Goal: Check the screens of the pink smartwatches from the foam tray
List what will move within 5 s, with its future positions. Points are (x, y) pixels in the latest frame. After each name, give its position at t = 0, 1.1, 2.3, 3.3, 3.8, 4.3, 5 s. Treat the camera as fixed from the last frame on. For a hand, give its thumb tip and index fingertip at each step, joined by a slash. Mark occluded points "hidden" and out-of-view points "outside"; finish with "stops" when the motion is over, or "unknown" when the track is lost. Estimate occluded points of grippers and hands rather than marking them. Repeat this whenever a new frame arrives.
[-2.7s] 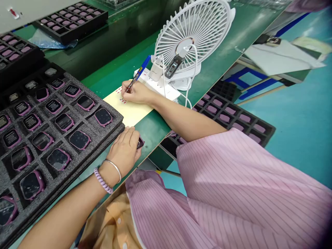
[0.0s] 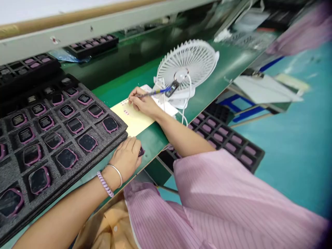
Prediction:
blue ballpoint pen: (153, 93) (133, 106) (118, 122) stops
pink smartwatch: (141, 151) (80, 119) hidden outside stops
pink smartwatch: (32, 154) (32, 154) (32, 154) outside (4, 155) outside outside
pink smartwatch: (54, 140) (54, 140) (54, 140) (20, 131) (3, 150) (9, 149) outside
left hand: (137, 154)/(139, 146) (84, 131)/(76, 106) outside outside (2, 160)/(2, 144) outside outside
right hand: (130, 100)/(129, 102) (116, 109)/(122, 110) unknown

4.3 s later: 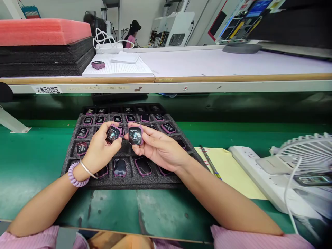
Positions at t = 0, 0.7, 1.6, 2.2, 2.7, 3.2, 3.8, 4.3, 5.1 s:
pink smartwatch: (113, 133) (112, 134) (114, 134) (115, 135) (115, 134) (113, 134) (121, 138) stops
left hand: (120, 139)/(118, 125) (119, 137)/(117, 125) (121, 139)/(120, 125) (122, 140)/(120, 125) (122, 140)/(120, 125) (124, 138)/(119, 124) (126, 141)/(121, 130) (127, 142)/(122, 131) (127, 145)/(123, 131)
right hand: (137, 135)/(127, 125) (142, 139)/(129, 127) (141, 139)/(129, 128) (138, 140)/(127, 128) (140, 139)/(127, 128) (136, 135)/(128, 126) (136, 144)/(131, 130) (134, 143)/(131, 130) (137, 148)/(131, 131)

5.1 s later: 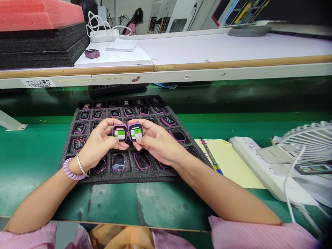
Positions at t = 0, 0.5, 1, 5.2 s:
right hand: (135, 143)/(129, 124) (131, 135)/(130, 126) (133, 139)/(130, 127) unknown

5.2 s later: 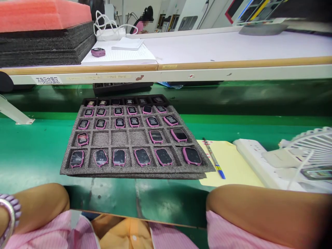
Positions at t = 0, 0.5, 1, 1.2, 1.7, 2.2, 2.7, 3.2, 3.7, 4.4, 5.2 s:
pink smartwatch: hidden hidden hidden (119, 101) (126, 101) (128, 104) (126, 102) (119, 57) hidden (113, 88) (115, 95)
pink smartwatch: hidden hidden hidden (142, 103) (151, 103) (151, 105) (149, 104) (156, 55) hidden (148, 89) (149, 91)

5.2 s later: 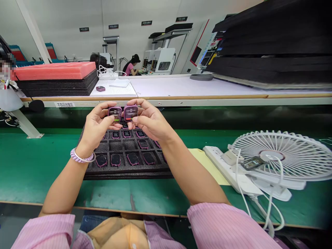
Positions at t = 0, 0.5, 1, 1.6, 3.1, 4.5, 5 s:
pink smartwatch: (115, 114) (105, 112) (91, 109) (117, 116) (118, 119) (119, 118) (117, 121)
pink smartwatch: (131, 113) (146, 111) (166, 108) (130, 113) (131, 116) (132, 115) (132, 120)

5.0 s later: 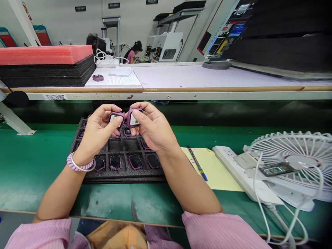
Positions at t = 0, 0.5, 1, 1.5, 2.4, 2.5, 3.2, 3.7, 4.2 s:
pink smartwatch: (116, 119) (117, 115) (116, 118) (116, 119) (116, 115) (115, 116) (115, 116) (117, 112) (116, 112)
left hand: (127, 117)/(121, 111) (126, 126)/(119, 105) (128, 123)/(119, 111) (125, 119)/(118, 111) (123, 116)/(116, 105) (123, 113)/(115, 107) (117, 110)/(116, 106) (121, 121)/(116, 101) (117, 121)/(116, 100)
right hand: (131, 109)/(131, 108) (129, 126)/(132, 104) (125, 121)/(132, 107) (127, 115)/(131, 107) (132, 109)/(132, 106) stops

